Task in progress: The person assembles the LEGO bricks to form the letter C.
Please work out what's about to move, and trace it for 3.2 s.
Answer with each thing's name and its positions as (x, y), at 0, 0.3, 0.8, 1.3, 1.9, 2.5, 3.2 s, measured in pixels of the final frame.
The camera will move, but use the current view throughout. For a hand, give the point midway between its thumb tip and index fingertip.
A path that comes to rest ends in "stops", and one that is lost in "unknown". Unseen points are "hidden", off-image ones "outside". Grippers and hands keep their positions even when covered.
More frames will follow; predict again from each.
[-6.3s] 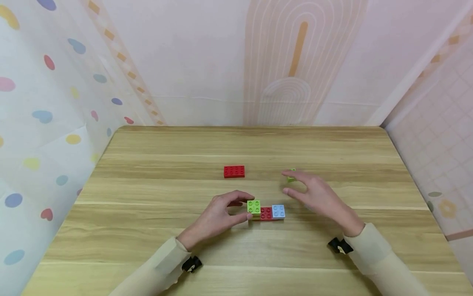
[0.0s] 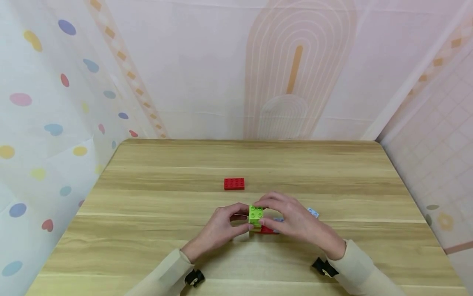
right hand: (245, 214) (245, 216) (244, 216) (245, 217) (245, 218) (245, 218) (250, 192)

